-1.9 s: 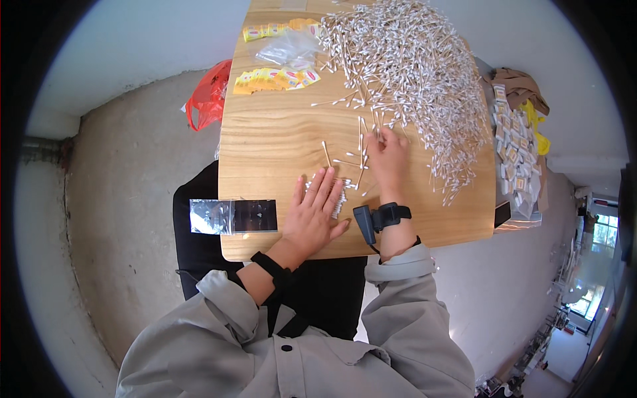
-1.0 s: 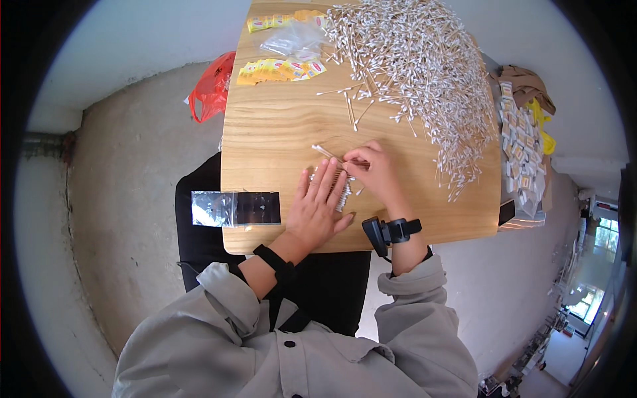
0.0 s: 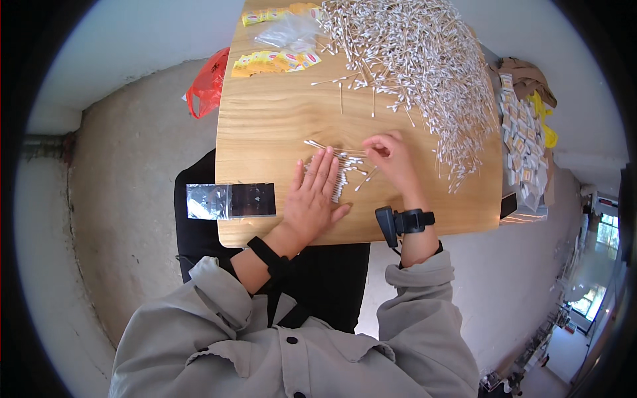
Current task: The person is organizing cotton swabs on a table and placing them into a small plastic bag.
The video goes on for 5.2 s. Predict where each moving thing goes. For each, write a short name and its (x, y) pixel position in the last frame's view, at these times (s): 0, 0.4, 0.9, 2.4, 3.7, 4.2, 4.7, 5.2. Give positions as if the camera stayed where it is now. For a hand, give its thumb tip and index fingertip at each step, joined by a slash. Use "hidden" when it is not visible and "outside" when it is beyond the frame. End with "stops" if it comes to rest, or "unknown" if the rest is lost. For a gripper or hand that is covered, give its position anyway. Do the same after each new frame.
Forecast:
row of cotton swabs: (330, 171) (331, 172) (336, 168) (337, 167) hidden hidden (340, 161) (342, 161)
left hand: (349, 208)/(335, 159) (349, 202)/(336, 147) (349, 203)/(340, 139) (353, 211)/(344, 148) unknown
right hand: (367, 152)/(366, 141) (376, 145)/(378, 140) (380, 179)/(382, 171) (350, 126)/(354, 118) (367, 128)/(371, 114) (352, 138)/(348, 126) (354, 128)/(356, 126) (378, 131)/(376, 126)

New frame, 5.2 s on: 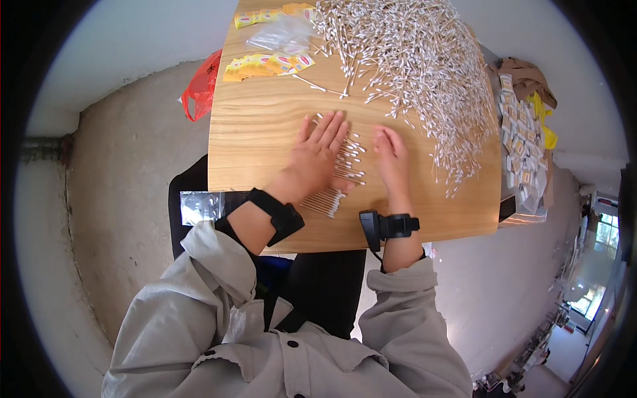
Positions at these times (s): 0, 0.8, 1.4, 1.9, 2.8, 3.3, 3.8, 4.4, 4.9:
left hand: (351, 188)/(343, 123) (353, 190)/(337, 128) (355, 185)/(341, 123) (341, 200)/(325, 124) (333, 226)/(328, 158) (333, 232)/(326, 165) (336, 233)/(332, 164) (333, 222)/(323, 149) (335, 219)/(325, 149)
right hand: (374, 134)/(372, 129) (360, 141)/(361, 139) (356, 143)/(359, 139) (367, 134)/(360, 119) (374, 173)/(360, 148) (383, 173)/(364, 148) (389, 175)/(370, 151) (350, 166)/(356, 152) (345, 155)/(353, 158)

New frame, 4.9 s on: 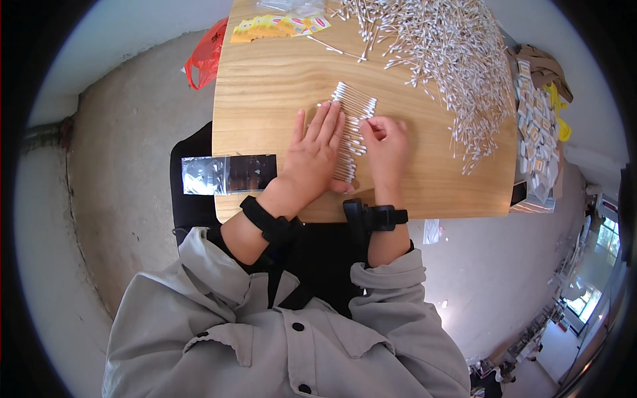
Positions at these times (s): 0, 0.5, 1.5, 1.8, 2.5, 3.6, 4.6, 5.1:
left hand: (348, 189)/(340, 115) (343, 171)/(310, 91) (323, 195)/(303, 110) unknown
right hand: (361, 122)/(369, 126) (398, 122)/(398, 108) (411, 153)/(399, 128) (398, 162)/(391, 134) (401, 143)/(397, 122) (367, 173)/(372, 144) (374, 165)/(372, 139) (366, 159)/(367, 152)

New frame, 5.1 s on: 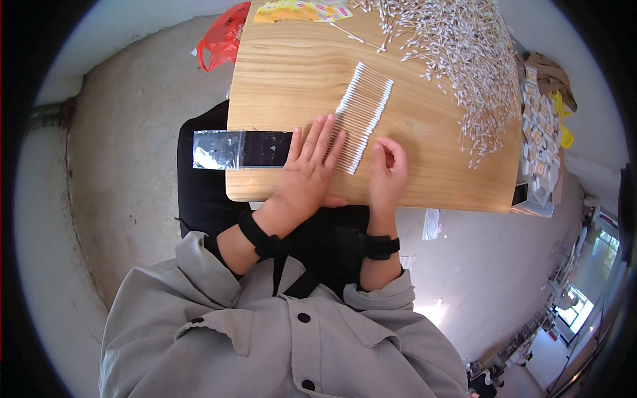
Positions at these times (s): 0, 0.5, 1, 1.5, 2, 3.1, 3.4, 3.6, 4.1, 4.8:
row of cotton swabs: (359, 117) (360, 101) stops
small bunch of cotton swabs: hidden hidden (344, 157) (307, 152) (287, 149) (277, 145) (274, 145) (265, 146) (252, 146) (249, 147)
small clear plastic bag: (217, 149) (217, 149) (217, 149) (217, 149) (217, 149) (205, 148) (203, 148) (199, 149) (226, 145) (227, 149)
right hand: (380, 145)/(382, 139) (365, 137)/(370, 137) (376, 150)/(373, 130) (337, 139)/(331, 117) (311, 127)/(308, 108) (297, 118)/(293, 97) (293, 118)/(290, 97) (280, 117)/(276, 96) (266, 115)/(261, 95) (278, 122)/(283, 104)

